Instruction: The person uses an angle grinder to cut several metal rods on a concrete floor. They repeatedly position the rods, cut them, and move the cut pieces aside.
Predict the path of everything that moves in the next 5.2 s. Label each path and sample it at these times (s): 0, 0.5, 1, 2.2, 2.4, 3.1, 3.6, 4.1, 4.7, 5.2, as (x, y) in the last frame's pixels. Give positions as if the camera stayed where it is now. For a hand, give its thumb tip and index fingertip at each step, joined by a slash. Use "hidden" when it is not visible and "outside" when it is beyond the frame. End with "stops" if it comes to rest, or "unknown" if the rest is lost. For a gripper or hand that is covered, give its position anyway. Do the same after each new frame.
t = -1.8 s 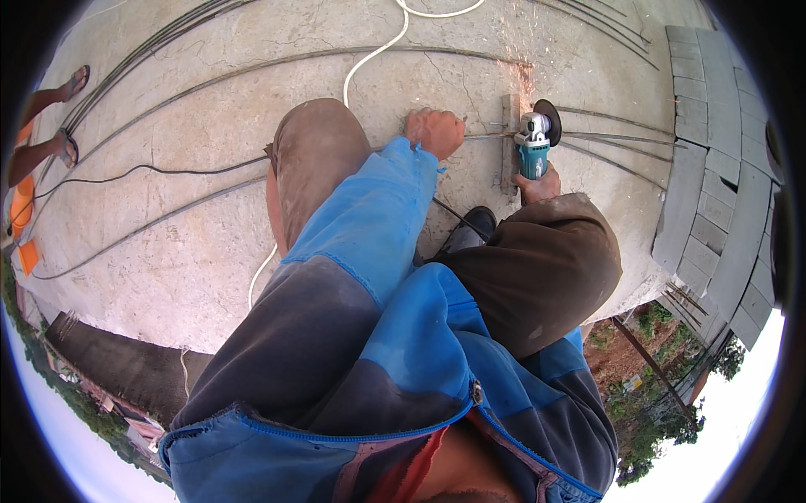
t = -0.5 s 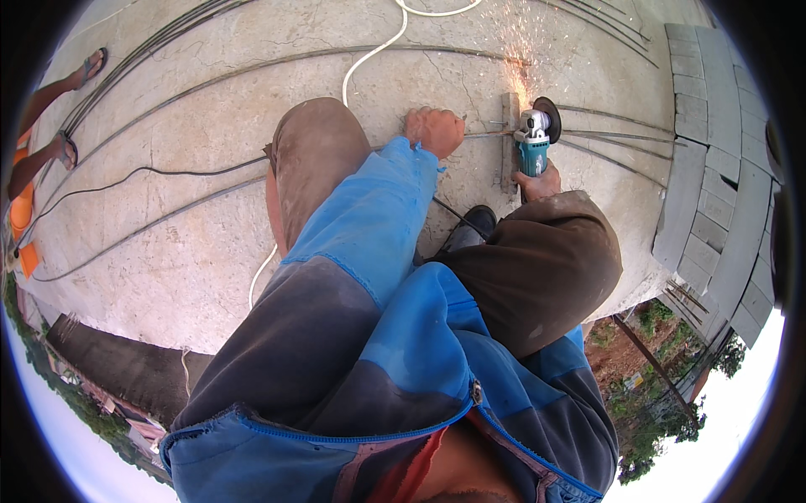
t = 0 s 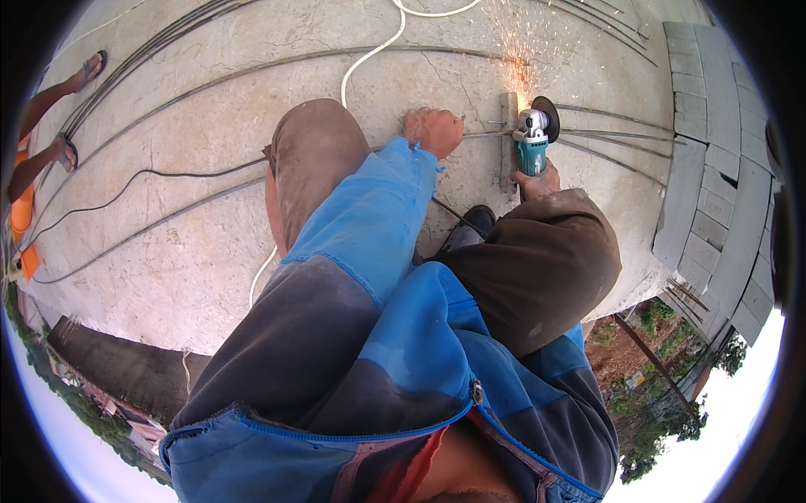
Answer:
teal angle grinder: (533, 142) (532, 142) (530, 142) (533, 142) (536, 142) (535, 143) (539, 144) (547, 150) (561, 155) (573, 163)
left hand: (454, 121)/(444, 127) (454, 121)/(444, 127) (454, 121)/(444, 127) (454, 121)/(444, 127) (455, 121)/(445, 127) (456, 122)/(445, 127) (457, 121)/(446, 127) (451, 121)/(439, 127) (552, 153)/(523, 184) (553, 166)/(530, 194)
right hand: (516, 173)/(531, 164) (516, 173)/(530, 163) (516, 174)/(529, 163) (515, 174)/(528, 163) (516, 174)/(529, 164) (517, 174)/(530, 165) (517, 175)/(528, 164) (523, 172)/(535, 170) (526, 169)/(531, 161) (537, 170)/(543, 165)

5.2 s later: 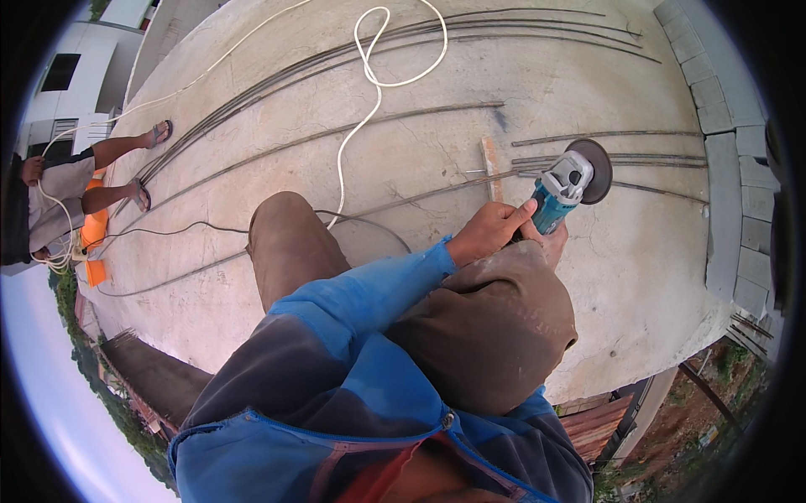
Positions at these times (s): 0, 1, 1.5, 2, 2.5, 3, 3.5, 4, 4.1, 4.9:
teal angle grinder: (559, 195) (656, 270) (653, 294) (652, 326) (642, 315) (645, 315) (648, 316) (641, 307) stops
long steel rod: (397, 202) (397, 202) (397, 202) (397, 202) (402, 205) (500, 174) (536, 262) stops
long steel rod: (283, 147) (283, 147) (314, 136) (324, 177) (350, 186) (500, 143) (461, 127) (461, 127) (431, 119) (436, 184)
left hand: (527, 202)/(513, 238) (359, 206)/(355, 144) (328, 145)/(321, 131) (350, 212)/(354, 189) (349, 228)/(344, 220) (458, 191)/(448, 182) (592, 170)/(592, 130) (429, 139)/(424, 103) (418, 128)/(407, 110) (447, 190)/(435, 186)
right hand: (521, 212)/(533, 207) (644, 271)/(644, 248) (637, 293)/(643, 275) (634, 319)/(643, 301) (623, 312)/(632, 294) (629, 315)/(636, 298) (637, 313)/(643, 294) (631, 307)/(635, 286) stops

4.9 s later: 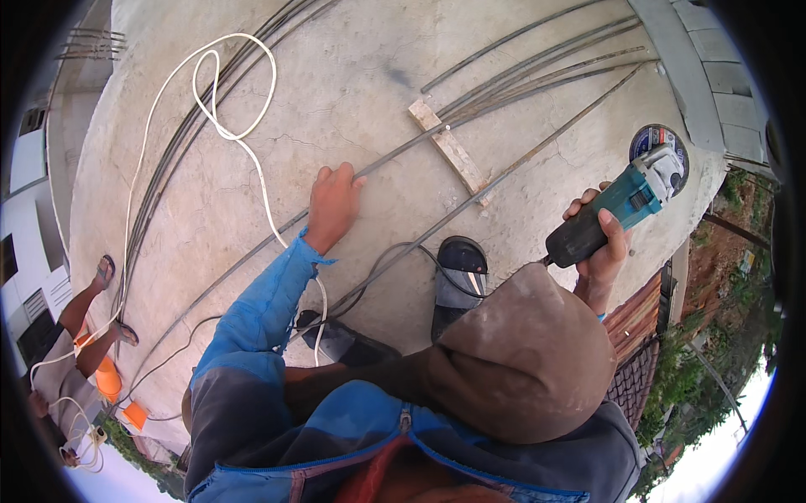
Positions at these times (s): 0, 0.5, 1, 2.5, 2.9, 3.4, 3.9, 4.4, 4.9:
teal angle grinder: (623, 201) (626, 205) (615, 203) (601, 219) stops
long steel rod: (343, 185) (361, 176) (361, 176) (310, 116) (306, 129) (339, 138) (353, 127) (378, 127) (372, 128)
small wooden block: (451, 151) (451, 151) (451, 151) (451, 151) (451, 151) (452, 155) (453, 157) (468, 145) (466, 149)
left hand: (365, 178)/(351, 181) (455, 233)/(426, 194) (452, 227)/(437, 225) (316, 118)/(305, 116) (322, 125)/(310, 124) (351, 137)/(341, 133) (366, 126)/(355, 123) (390, 127)/(380, 123) (390, 126)/(379, 122)
right hand: (605, 212)/(602, 182) (604, 214)/(605, 187) (591, 215)/(594, 195) (540, 225)/(554, 210) (481, 216)/(499, 189) (477, 206)/(498, 186) (467, 207)/(491, 197) (503, 187)/(523, 182) (501, 182)/(522, 163)

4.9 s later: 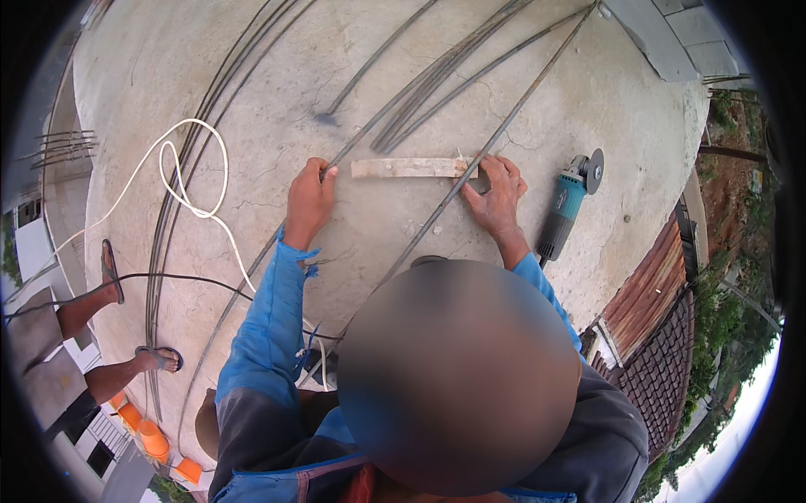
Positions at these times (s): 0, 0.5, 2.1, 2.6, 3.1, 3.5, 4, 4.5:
long steel rod: (324, 172) (327, 172) (330, 175) (331, 172) (329, 176) (328, 176) (320, 184) (315, 195)
small wooden block: (413, 169) (403, 182) (378, 199) stops
short steel rod: (380, 50) (380, 50) (380, 50) (380, 50) (413, 23) (447, 39) (435, 58) (435, 58)
left hand: (334, 168)/(324, 167) (338, 169)/(329, 171) (382, 209)/(336, 161) (380, 207)/(332, 161) (383, 209)/(334, 166) (385, 209)/(335, 165) (400, 228)/(340, 169) (392, 237)/(342, 186)
right hand: (462, 190)/(479, 163) (435, 227)/(449, 210) (403, 141)/(394, 129) (431, 101)/(408, 88) (410, 34)/(403, 26) (448, 49)/(448, 37) (468, 150)/(476, 141) (545, 234)/(577, 236)

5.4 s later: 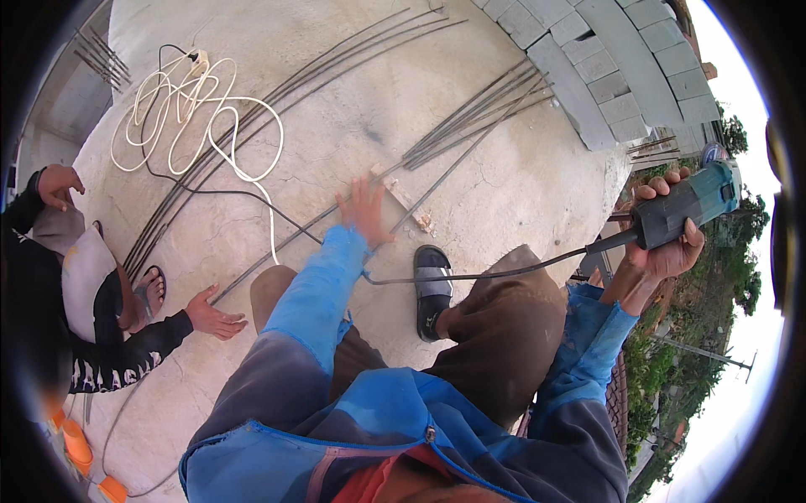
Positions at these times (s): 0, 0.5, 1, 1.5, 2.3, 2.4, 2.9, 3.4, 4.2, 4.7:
teal angle grinder: (686, 204) (717, 188) (473, 119) (388, 137) (349, 145) (364, 138) (453, 161) (471, 169) (425, 179) (422, 181)
long steel rod: (353, 199) (301, 228) stops
left hand: (393, 239)/(374, 185) (324, 232)/(312, 221) (371, 182)/(367, 170) (400, 186)/(394, 160) (361, 189)/(352, 166) (369, 189)/(360, 165) (440, 211)/(427, 188) (465, 219)/(455, 187) (245, 241)/(239, 240) (250, 244)/(243, 242)
right hand: (697, 227)/(680, 167) (729, 210)/(712, 127) (456, 124)/(449, 120) (402, 151)/(397, 143) (452, 163)/(455, 153) (424, 159)/(420, 159) (473, 166)/(438, 170) (472, 175)/(452, 176) (428, 209)/(437, 191) (425, 209)/(435, 194)

